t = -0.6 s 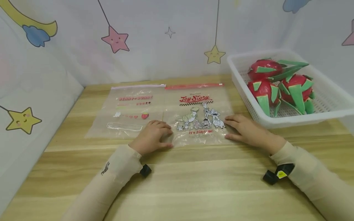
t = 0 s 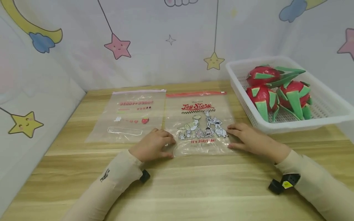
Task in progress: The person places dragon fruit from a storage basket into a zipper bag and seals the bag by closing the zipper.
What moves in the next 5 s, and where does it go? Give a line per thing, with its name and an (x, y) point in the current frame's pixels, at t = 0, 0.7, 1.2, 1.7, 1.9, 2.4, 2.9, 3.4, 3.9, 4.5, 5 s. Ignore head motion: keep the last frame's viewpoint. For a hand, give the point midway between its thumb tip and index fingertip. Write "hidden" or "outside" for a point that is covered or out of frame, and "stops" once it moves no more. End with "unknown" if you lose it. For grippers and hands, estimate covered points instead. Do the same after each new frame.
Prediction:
clear Toy Story zipper bag with red zip: (200, 122) (200, 129) (200, 135) (203, 144) (204, 145) (204, 148) (204, 147) (204, 147) (204, 149) (205, 152) (206, 157)
left hand: (172, 149) (172, 160) (172, 166) (173, 173) (172, 174) (172, 174) (177, 150) (171, 132) (170, 139) (171, 143) (172, 147)
right hand: (224, 138) (225, 145) (225, 152) (228, 160) (227, 162) (227, 163) (221, 147) (220, 133) (223, 134) (223, 138) (224, 142)

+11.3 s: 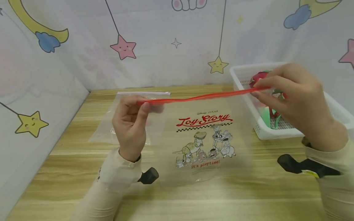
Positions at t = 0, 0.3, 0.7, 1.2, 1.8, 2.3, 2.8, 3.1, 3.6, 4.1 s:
clear Toy Story zipper bag with red zip: (205, 140) (201, 143) (200, 146) (196, 149) (197, 150) (197, 151) (198, 148) (197, 147) (200, 146) (201, 147)
left hand: (147, 103) (150, 106) (155, 108) (154, 110) (162, 113) (165, 116) (168, 119) (167, 122) (171, 124) (177, 117)
right hand: (252, 91) (244, 98) (221, 104) (210, 110) (201, 125) (190, 134) (195, 137) (194, 140) (193, 148) (191, 147)

